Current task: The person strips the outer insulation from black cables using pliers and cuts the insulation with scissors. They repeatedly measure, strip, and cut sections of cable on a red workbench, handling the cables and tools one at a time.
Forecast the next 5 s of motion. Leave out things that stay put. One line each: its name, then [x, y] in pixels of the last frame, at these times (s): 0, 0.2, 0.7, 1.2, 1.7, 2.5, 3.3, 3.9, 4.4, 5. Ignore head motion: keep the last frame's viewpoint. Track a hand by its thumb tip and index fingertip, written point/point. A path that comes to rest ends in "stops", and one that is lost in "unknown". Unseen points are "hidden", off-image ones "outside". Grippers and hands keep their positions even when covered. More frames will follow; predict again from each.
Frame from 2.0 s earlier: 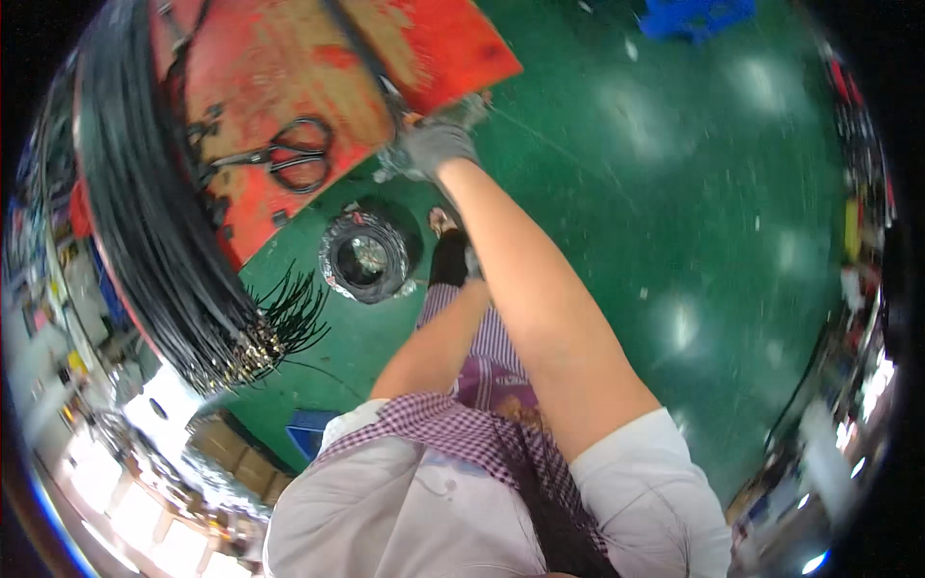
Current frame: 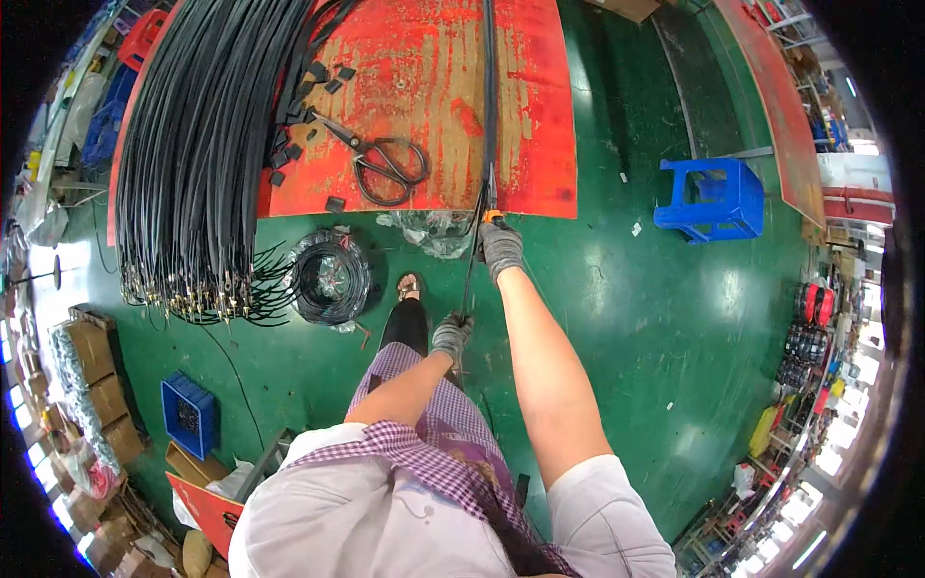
orange-handled pliers: [491, 214] [492, 214] [492, 213] [494, 214] [493, 213] [494, 214] [492, 215] [495, 222] [496, 220] [517, 167]
long black sleeved cable: [490, 130] [490, 129] [491, 125] [493, 132] [495, 132] [496, 133] [496, 116] [497, 104] [496, 86] [503, 50]
left hand: [472, 320]/[463, 320] [465, 325]/[458, 322] [478, 293]/[472, 288] [453, 333]/[448, 330] [470, 288]/[466, 286] [454, 319]/[450, 316] [451, 260]/[456, 258] [403, 259]/[408, 258] [429, 204]/[431, 202] [493, 163]/[490, 166]
right hand: [485, 226]/[482, 237] [485, 224]/[482, 234] [485, 226]/[483, 235] [485, 225]/[481, 235] [484, 225]/[484, 232] [484, 227]/[483, 233] [485, 222]/[483, 231] [488, 233]/[486, 239] [489, 226]/[486, 232] [509, 180]/[507, 187]

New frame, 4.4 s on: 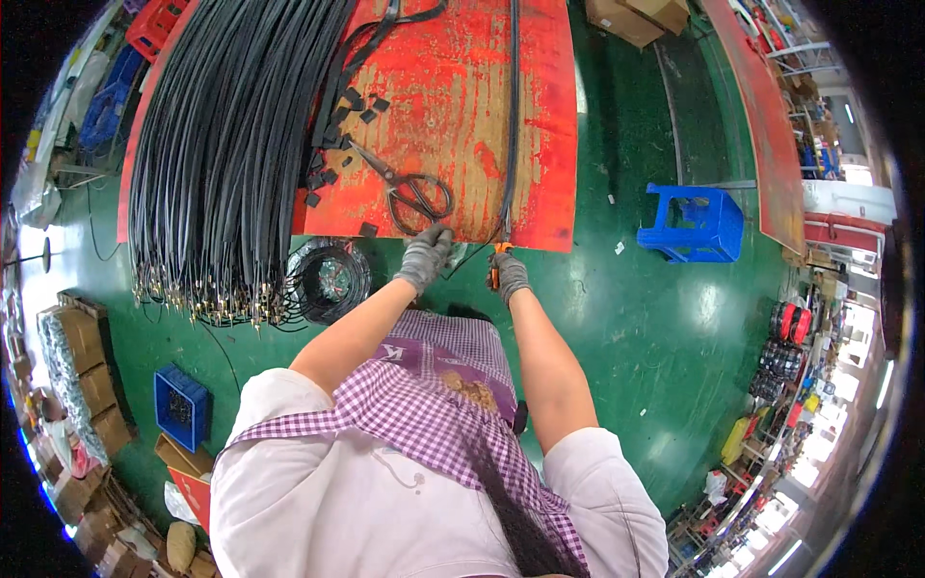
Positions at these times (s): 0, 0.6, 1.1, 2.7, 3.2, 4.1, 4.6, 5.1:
orange-handled pliers: [502, 249] [525, 206] [546, 180] [514, 182] stops
long black sleeved cable: [515, 133] [524, 99] [518, 67] [518, 59] outside outside outside [518, 4]
left hand: [451, 236]/[451, 233] [506, 202]/[502, 204] [526, 163]/[525, 170] [515, 173]/[516, 177] [520, 184]/[528, 184] [495, 200]/[506, 194] [509, 202]/[510, 197] [514, 199]/[507, 195]
right hand: [495, 253]/[492, 258] [517, 218]/[515, 223] [552, 190]/[541, 195] [511, 196]/[510, 200] [510, 189]/[510, 194] [509, 182]/[510, 185] [511, 189]/[516, 196] [516, 184]/[517, 190]

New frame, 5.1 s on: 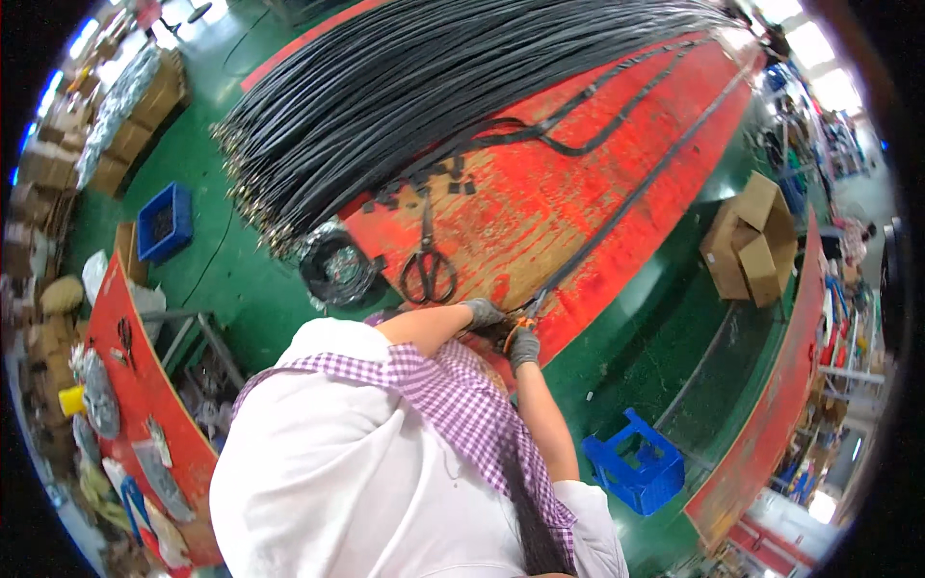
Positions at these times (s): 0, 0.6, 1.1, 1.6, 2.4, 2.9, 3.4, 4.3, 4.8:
long black sleeved cable: [636, 195] [637, 189] [619, 211] [606, 229] [646, 194] stops
left hand: [499, 333]/[498, 326] [498, 332]/[492, 330] [501, 332]/[496, 329] [498, 322]/[496, 319] [508, 312]/[508, 316] [506, 312]/[507, 311] [503, 315]/[507, 312] [501, 314]/[503, 313] [510, 317]/[511, 314]
right hand: [516, 325]/[513, 329] [524, 330]/[520, 326] [513, 334]/[514, 335] [501, 336]/[500, 338] [507, 317]/[503, 318] stops

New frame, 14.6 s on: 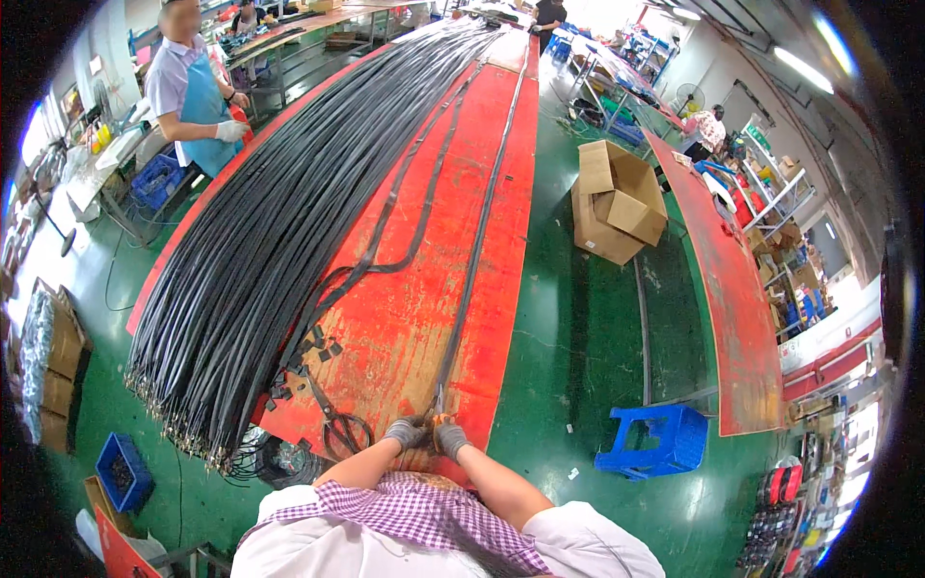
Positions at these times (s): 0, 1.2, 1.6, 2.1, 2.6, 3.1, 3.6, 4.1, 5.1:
left hand: [429, 429]/[430, 425] [420, 440]/[420, 439] [412, 444]/[412, 440] stops
right hand: [440, 436]/[438, 424] [450, 425]/[452, 425] [445, 418]/[444, 423] [434, 419]/[437, 419] stops

